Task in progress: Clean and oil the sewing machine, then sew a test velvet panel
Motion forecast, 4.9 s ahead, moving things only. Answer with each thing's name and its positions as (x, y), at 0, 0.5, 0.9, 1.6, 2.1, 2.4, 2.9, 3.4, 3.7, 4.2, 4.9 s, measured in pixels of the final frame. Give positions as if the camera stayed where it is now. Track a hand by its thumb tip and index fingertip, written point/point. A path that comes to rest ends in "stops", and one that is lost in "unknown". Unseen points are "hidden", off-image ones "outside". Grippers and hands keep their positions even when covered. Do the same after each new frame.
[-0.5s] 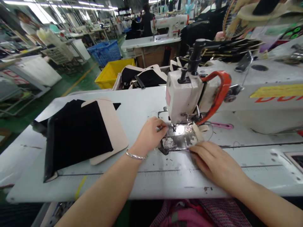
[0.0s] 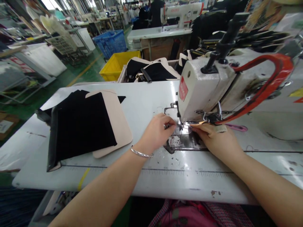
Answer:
metal tweezers: (203, 149) (217, 148) (228, 147) (263, 150) stops
left hand: (175, 126)/(176, 127) (172, 133)/(186, 133) (170, 131)/(179, 134) (203, 161)/(219, 163) outside outside outside outside outside outside outside/(290, 216)

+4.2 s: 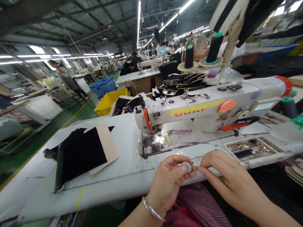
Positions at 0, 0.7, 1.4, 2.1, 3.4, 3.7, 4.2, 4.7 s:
metal bobbin case: (186, 168) (178, 172) (185, 173) (185, 180) (195, 186) (194, 189) (195, 189) (187, 186)
bobbin with black thread: (187, 167) (178, 172) (186, 172) hidden hidden hidden hidden hidden
loose black thread piece: (199, 168) (194, 177) (196, 183) (218, 181) (225, 176) (215, 175) (199, 173) (206, 176)
left hand: (190, 168)/(188, 159) (183, 174)/(182, 166) (187, 177)/(191, 168) (192, 184)/(192, 185) (207, 197)/(201, 184) (206, 203)/(200, 189) (204, 201)/(202, 191) (195, 198)/(191, 184)
right hand: (202, 170)/(201, 170) (209, 186)/(215, 193) (208, 209)/(201, 215) (243, 180)/(254, 194) (253, 185)/(249, 191) (207, 197)/(204, 191) (200, 184)/(205, 193) (224, 174)/(221, 171)

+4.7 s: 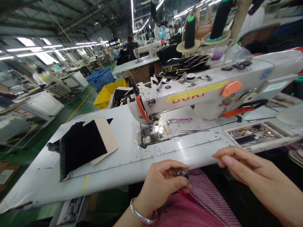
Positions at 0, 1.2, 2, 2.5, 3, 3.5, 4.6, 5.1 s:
metal bobbin case: (183, 173) (178, 165) (182, 146) (174, 139) (162, 133) (160, 133) (170, 138) (172, 138)
bobbin with black thread: hidden hidden (182, 145) (184, 142) (215, 139) (248, 130) (231, 121) (231, 121)
metal tweezers: (195, 131) (195, 131) (195, 131) (195, 131) (195, 131) (195, 131) (198, 129) (183, 138)
loose black thread piece: (204, 163) hidden hidden (210, 138) hidden hidden hidden (197, 152)
left hand: (191, 184)/(188, 171) (185, 171)/(184, 160) (183, 152)/(188, 143) (178, 144)/(175, 136) (166, 135)/(163, 130) (164, 135)/(160, 130) (174, 145)/(171, 134) (176, 145)/(172, 134)
right hand: (223, 161)/(220, 157) (186, 167)/(179, 163) (186, 144)/(185, 142) (187, 147)/(186, 144) (218, 142)/(216, 139) (241, 129)/(243, 128) (200, 135)/(202, 132) (195, 145)/(191, 147)

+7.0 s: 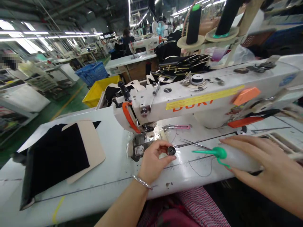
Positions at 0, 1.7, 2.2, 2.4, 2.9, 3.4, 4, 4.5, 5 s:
metal bobbin case: (171, 151) (171, 152) (171, 152) (170, 151) (172, 152) (175, 152) (170, 151) (169, 152) (166, 147)
bobbin with black thread: (241, 132) (241, 132) (241, 132) (241, 132) (242, 131) (187, 156) (169, 151) (170, 151) (166, 146)
oil bottle with green spout: hidden (216, 157) outside outside outside stops
left hand: (177, 158)/(171, 147) (177, 158)/(172, 147) (174, 157)/(169, 148) (174, 155)/(168, 147) (176, 156)/(172, 148) (178, 159)/(177, 148) (173, 154)/(170, 145) (172, 152)/(169, 147) (170, 150)/(167, 143)

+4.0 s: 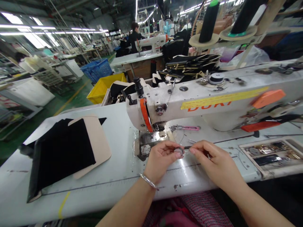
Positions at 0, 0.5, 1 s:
bobbin with black thread: (179, 152) (179, 152) (175, 147)
right hand: (193, 151)/(193, 152) (204, 147)/(204, 147) (188, 129)/(185, 128)

